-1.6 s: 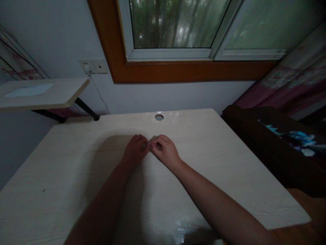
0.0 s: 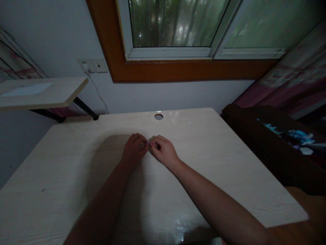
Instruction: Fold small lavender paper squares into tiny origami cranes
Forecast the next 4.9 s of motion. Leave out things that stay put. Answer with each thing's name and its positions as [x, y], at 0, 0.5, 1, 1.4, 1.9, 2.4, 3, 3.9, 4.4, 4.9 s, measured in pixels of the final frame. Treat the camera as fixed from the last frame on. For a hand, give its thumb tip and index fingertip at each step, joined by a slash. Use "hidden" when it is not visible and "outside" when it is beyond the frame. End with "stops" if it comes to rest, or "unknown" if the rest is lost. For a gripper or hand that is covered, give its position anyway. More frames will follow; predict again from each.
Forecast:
right hand: [151, 144]/[152, 147] [151, 144]/[154, 150] [151, 142]/[149, 138] [151, 143]/[150, 143] [152, 143]/[150, 143] [152, 144]/[153, 146] [152, 143]/[151, 143] stops

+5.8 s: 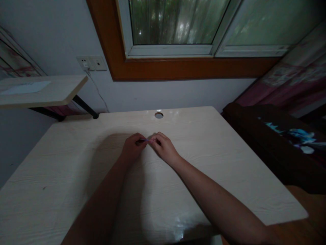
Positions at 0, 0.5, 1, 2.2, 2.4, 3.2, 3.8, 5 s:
small lavender origami paper: [146, 140] [140, 135] [146, 141] [147, 139] [148, 139] [149, 137] stops
left hand: [147, 142]/[146, 142] [141, 136]/[141, 137] [147, 142]/[146, 142] stops

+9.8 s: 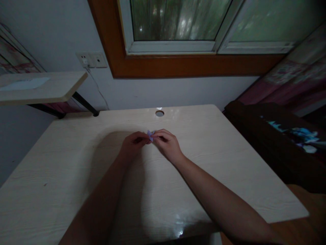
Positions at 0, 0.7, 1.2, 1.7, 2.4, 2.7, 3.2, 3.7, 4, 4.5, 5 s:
left hand: [149, 141]/[149, 139] [149, 141]/[148, 139] [150, 141]/[149, 138] [150, 141]/[148, 139] [151, 140]/[147, 138] [150, 140]/[145, 137] [149, 140]/[146, 135] [150, 140]/[149, 137] [149, 139]/[149, 136] [150, 140]/[149, 131] [150, 140]/[151, 138]
right hand: [154, 138]/[152, 137] [153, 139]/[151, 137] [153, 138]/[152, 138] [153, 138]/[154, 138] [152, 139]/[154, 137] [152, 138]/[155, 137] [152, 137]/[157, 135] [152, 138]/[156, 136] [152, 139]/[156, 132] [152, 139]/[154, 138] [154, 138]/[154, 140]

